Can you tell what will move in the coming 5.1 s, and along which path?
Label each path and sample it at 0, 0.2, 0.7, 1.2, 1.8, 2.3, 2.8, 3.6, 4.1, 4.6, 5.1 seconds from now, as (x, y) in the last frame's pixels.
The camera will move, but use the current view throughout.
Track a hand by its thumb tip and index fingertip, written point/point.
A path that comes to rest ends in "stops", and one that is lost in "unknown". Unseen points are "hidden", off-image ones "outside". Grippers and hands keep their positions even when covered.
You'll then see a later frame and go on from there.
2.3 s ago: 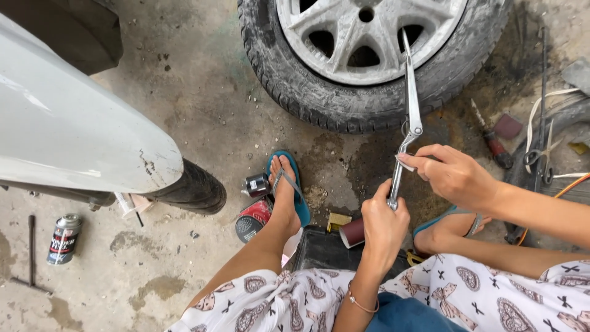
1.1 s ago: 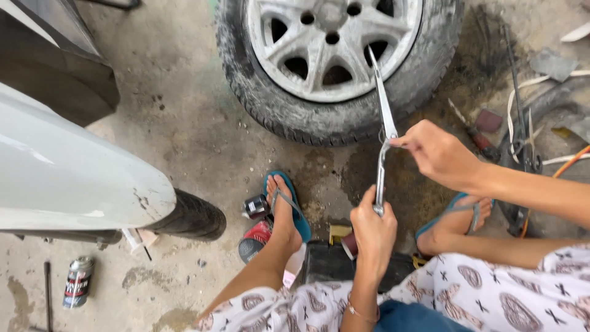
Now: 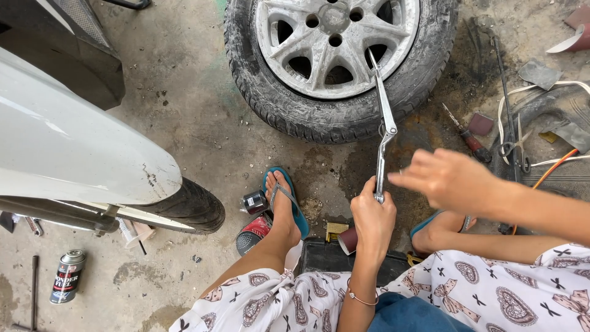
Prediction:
small piece of maroon sandpaper: (394, 179) (383, 182) (383, 160) (381, 164) (381, 177) (394, 130) (388, 156) (382, 141) (383, 138) (386, 135) (388, 136)
right hand: (433, 182)/(393, 179) (397, 177)/(375, 178) (397, 161)/(384, 162) (399, 165)/(383, 159) (402, 189)/(392, 179) (404, 133)/(408, 128) (409, 152)/(393, 156) (395, 141)/(392, 139) (396, 144)/(405, 146) (408, 135)/(385, 129) (408, 139)/(416, 151)

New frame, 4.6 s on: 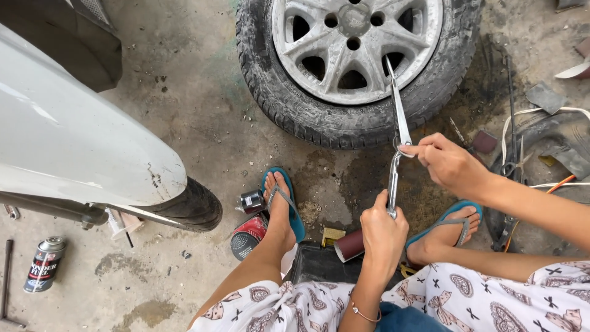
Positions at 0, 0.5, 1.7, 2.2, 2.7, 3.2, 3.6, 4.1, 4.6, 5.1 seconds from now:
silver metal wiper arm: (405, 138) (407, 139) (406, 142) (398, 141) (388, 139) (387, 141) (386, 140) (386, 140) (395, 142) (393, 140)
small piece of maroon sandpaper: (406, 152) (407, 153) (397, 176) (393, 164) (391, 141) (386, 108) (389, 110) (388, 134) (412, 183) (387, 149)
left hand: (394, 209)/(384, 190) (394, 209)/(386, 191) (391, 209)/(389, 194) (390, 204)/(390, 196) (378, 194)/(392, 194) (379, 194)/(392, 196) (380, 193)/(391, 195) (380, 193)/(390, 195) (384, 199)/(384, 193) (369, 201)/(371, 191)
right hand: (428, 154)/(406, 146) (427, 159)/(436, 172) (412, 176)/(417, 190) (403, 166)/(410, 179) (416, 152)/(394, 139) (415, 123)/(388, 110) (415, 135)/(390, 112) (413, 156)/(388, 133) (428, 201)/(415, 178) (398, 154)/(395, 156)

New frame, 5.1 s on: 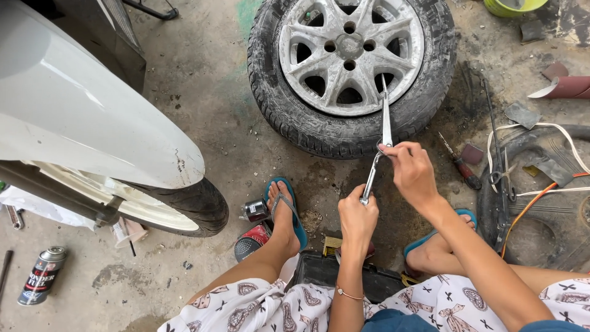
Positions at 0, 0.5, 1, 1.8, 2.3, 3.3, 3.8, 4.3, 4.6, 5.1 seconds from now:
silver metal wiper arm: (386, 141) (389, 141) (390, 139) (391, 140) (384, 135) (384, 133) (383, 131) (380, 131) (380, 130) (382, 138)
small piece of maroon sandpaper: (382, 149) (377, 167) (373, 174) (373, 165) (386, 149) (370, 148) (378, 138) (372, 141) (398, 143) (417, 61)
left hand: (367, 196)/(369, 189) (371, 195)/(370, 188) (375, 194)/(371, 182) (370, 194)/(370, 177) (367, 183)/(365, 167) (356, 188)/(354, 172) (356, 183)/(350, 177) (355, 181)/(347, 175) (362, 182)/(347, 177) (380, 136)/(369, 139)
right hand: (392, 153)/(389, 155) (389, 172)/(384, 177) (380, 180)/(374, 180) (383, 174)/(381, 176) (393, 156)/(391, 159) (379, 157)/(373, 163) (386, 143)/(380, 144) (383, 146)/(376, 149) (392, 134)/(395, 133) (418, 60)/(421, 62)

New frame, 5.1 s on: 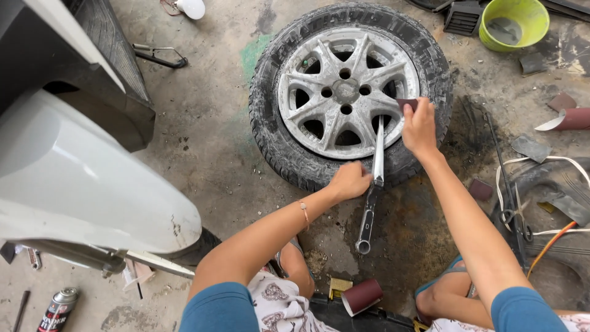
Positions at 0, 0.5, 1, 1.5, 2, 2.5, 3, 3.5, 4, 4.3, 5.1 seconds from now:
silver metal wiper arm: (377, 181) (377, 181) (377, 181) (377, 181) (375, 208) (366, 197) (366, 197) (373, 199) stops
small piece of maroon sandpaper: (407, 105) (388, 93) (394, 127) (430, 182) (414, 254) (356, 227) (352, 215) (356, 218) (357, 215) (359, 210) (345, 227)
car wheel with silver rim and tire: (346, 91) (344, 92) (349, 114) (351, 120) stops
left hand: (375, 178)/(365, 179) (365, 153)/(349, 152) (356, 179)/(343, 170) (353, 245)/(320, 221) (357, 272)/(352, 267) (344, 252)/(337, 250) (343, 251)/(333, 252) (347, 253)/(342, 251) (345, 253)/(336, 252) (347, 253)/(338, 252) (348, 253)/(345, 249)
right hand: (407, 105)/(411, 105) (385, 95)/(391, 95) (392, 131)/(396, 130) (435, 168)/(433, 163) (413, 247)/(410, 238) (360, 235)/(355, 227) (363, 219)/(356, 216) (367, 226)/(357, 222) (367, 221)/(361, 217) (369, 217)/(363, 212) (368, 231)/(348, 235)

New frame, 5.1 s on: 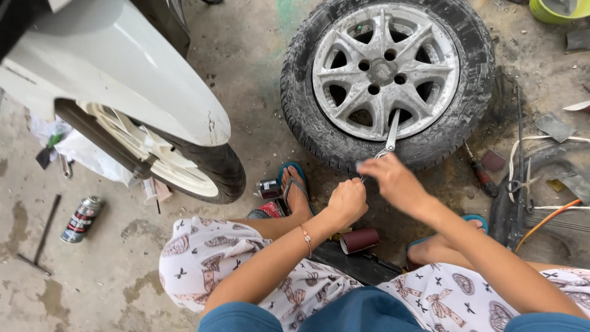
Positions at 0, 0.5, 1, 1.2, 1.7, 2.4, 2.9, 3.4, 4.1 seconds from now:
small piece of maroon sandpaper: (360, 167) (363, 177) (371, 163) (363, 175) (361, 182) (367, 167) (361, 178) (356, 186) (366, 165)
left hand: (358, 195)/(355, 191) (364, 197)/(359, 191) (367, 206)/(358, 197) (372, 203)/(362, 198) (370, 205)/(359, 198) stops
right hand: (382, 172)/(362, 175) (381, 183)/(365, 180) (387, 167)/(376, 165) (378, 180)/(369, 181) (373, 188)/(368, 187) (384, 167)/(368, 160) (378, 177)/(362, 171) (372, 186)/(360, 181) (378, 166)/(368, 162)

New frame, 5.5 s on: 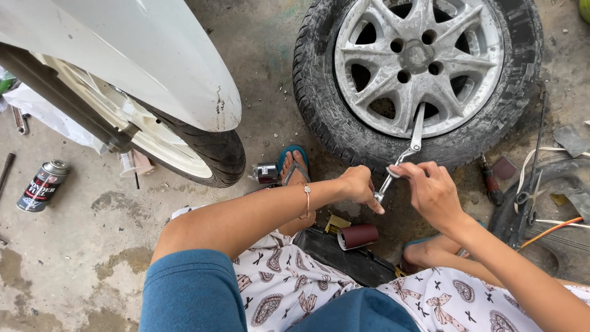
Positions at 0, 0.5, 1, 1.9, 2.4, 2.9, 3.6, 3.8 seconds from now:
small piece of maroon sandpaper: (394, 172) (387, 184) (383, 189) (390, 181) (386, 185) (387, 183) (394, 174) (380, 194)
right hand: (410, 173)/(398, 165) (406, 184)/(391, 180) (405, 191)/(386, 187) (410, 185)/(395, 177) (407, 189)/(389, 181) (404, 186)/(389, 179) (414, 179)/(397, 169) (399, 197)/(385, 189)

